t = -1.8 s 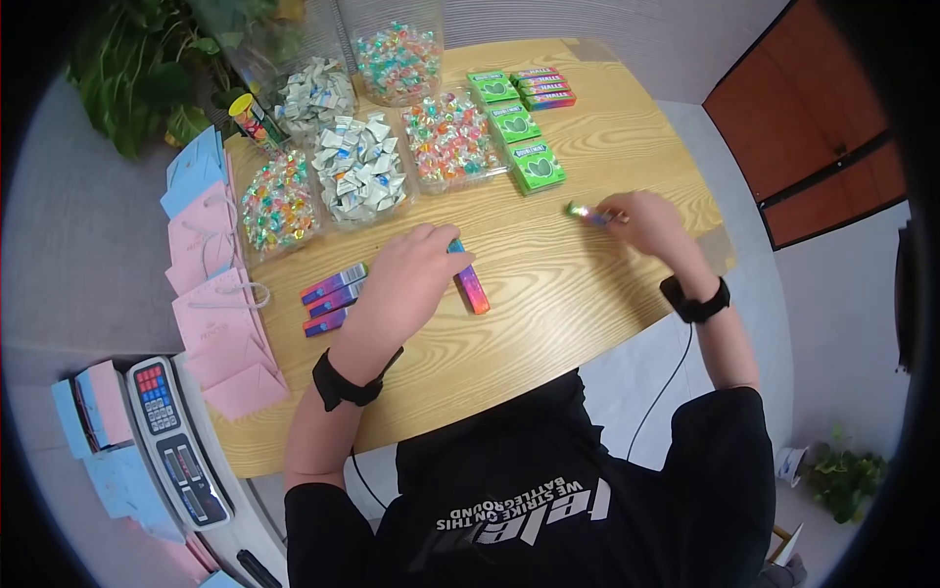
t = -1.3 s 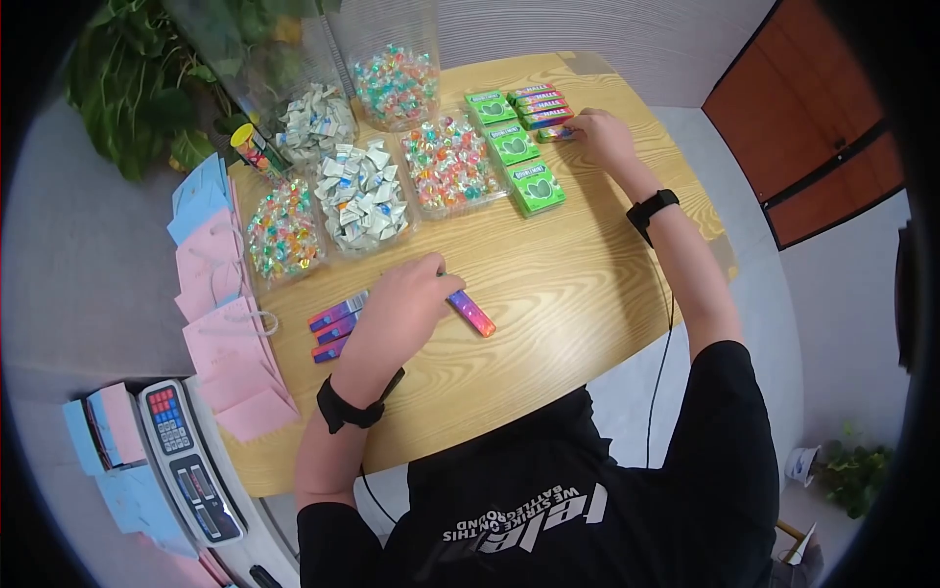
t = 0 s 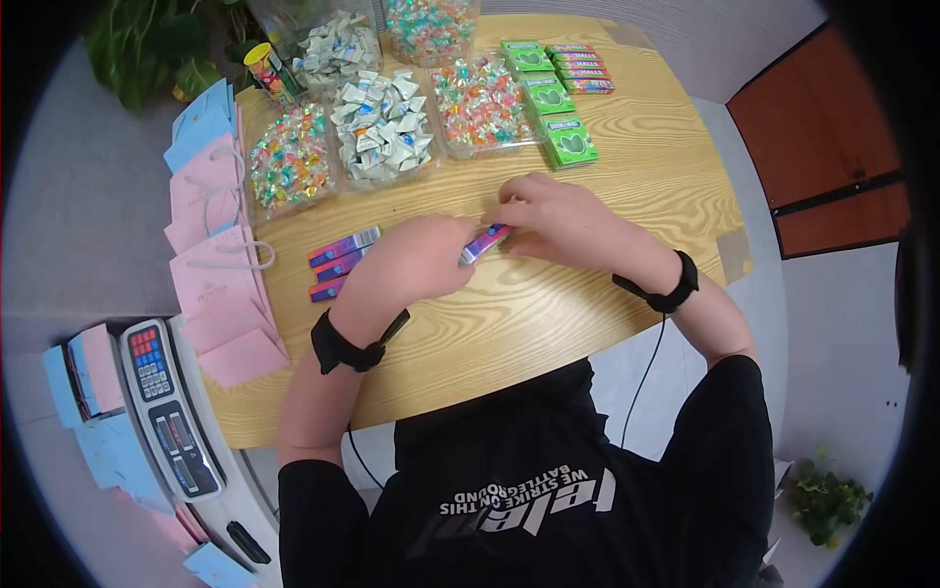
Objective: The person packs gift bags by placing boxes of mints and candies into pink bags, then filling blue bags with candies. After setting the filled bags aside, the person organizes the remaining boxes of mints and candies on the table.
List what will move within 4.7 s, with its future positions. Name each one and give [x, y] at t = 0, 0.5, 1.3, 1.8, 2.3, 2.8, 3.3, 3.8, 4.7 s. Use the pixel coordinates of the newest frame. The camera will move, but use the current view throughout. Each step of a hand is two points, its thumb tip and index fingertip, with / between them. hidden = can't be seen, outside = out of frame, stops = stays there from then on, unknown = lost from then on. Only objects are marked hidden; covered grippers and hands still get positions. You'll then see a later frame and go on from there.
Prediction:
multicolored Halls candy stick: [486, 243] [478, 228] [616, 122] [587, 97] [599, 98] stops
multicolored Halls candy stick: [331, 290] [331, 290] [363, 281] [383, 277] [472, 259] [509, 245] [494, 255] [556, 251] [621, 127]
multicolored Halls candy stick: [342, 266] [342, 266] [365, 259] [387, 256] [476, 239] [504, 226] [493, 230] [479, 225] [484, 228]
multicolored Halls candy stick: [344, 247] [344, 247] [354, 242] [376, 240] [463, 222] [496, 211] [491, 211] [456, 211] [464, 214]
left hand: [474, 272]/[459, 251] [438, 245]/[446, 214] [362, 300]/[356, 238] [365, 291]/[372, 243] [449, 275]/[448, 234] [491, 241]/[488, 226] [476, 241]/[467, 225] [450, 246]/[431, 236] [451, 253]/[437, 242]
right hand: [515, 245]/[497, 224] [507, 239]/[491, 220] [639, 129]/[633, 115] [610, 104]/[610, 96] [613, 110]/[610, 92] [527, 256]/[510, 226] [530, 254]/[528, 240] [569, 234]/[558, 206] [626, 140]/[631, 122]

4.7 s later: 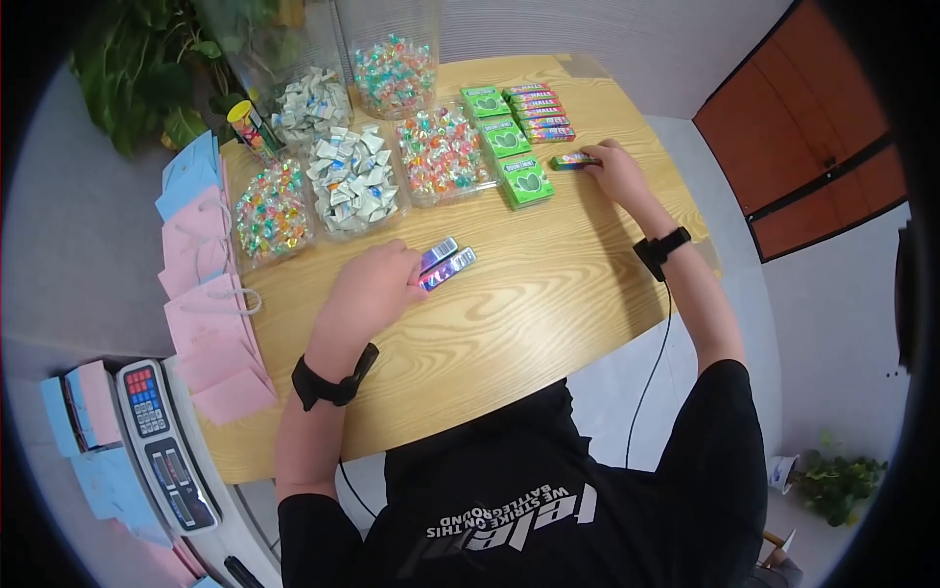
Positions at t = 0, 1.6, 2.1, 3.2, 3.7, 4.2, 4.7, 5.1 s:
multicolored Halls candy stick: [576, 160] [547, 139] [547, 140] [556, 140] stops
multicolored Halls candy stick: [448, 269] hidden [444, 267] [437, 272] [471, 269] [504, 284] [594, 196] [558, 151]
right hand: [583, 171]/[587, 154] [557, 147]/[538, 121] [556, 148]/[541, 129] [472, 274]/[457, 258] [505, 267]/[499, 256] [522, 281]/[515, 255] [607, 204]/[602, 192] [568, 160]/[569, 147]

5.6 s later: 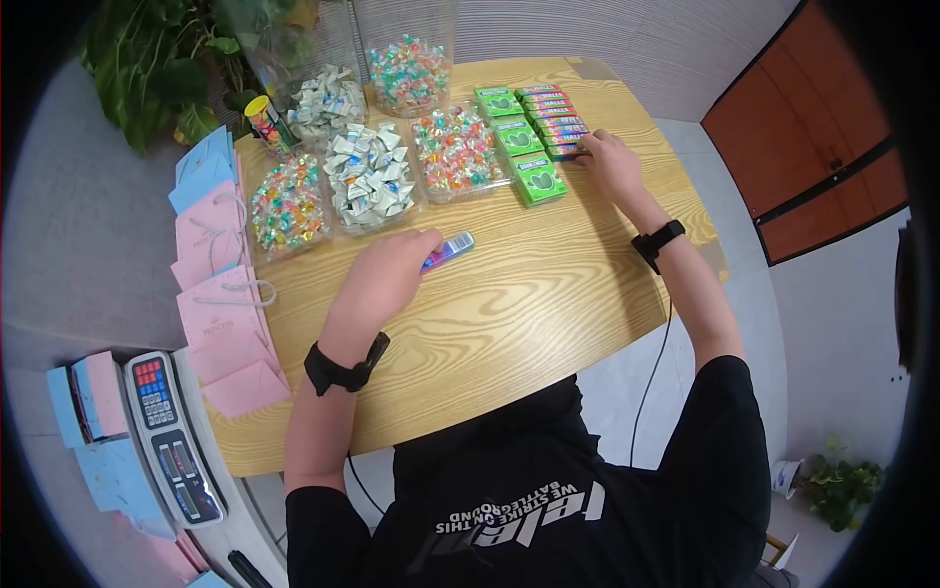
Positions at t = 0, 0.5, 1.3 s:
multicolored Halls candy stick: [446, 251] [453, 256] [481, 229]
left hand: [421, 273]/[429, 250] [429, 268]/[441, 240] [478, 280]/[476, 262]
right hand: [582, 158]/[583, 148] [519, 229]/[513, 212] [483, 256]/[480, 236]

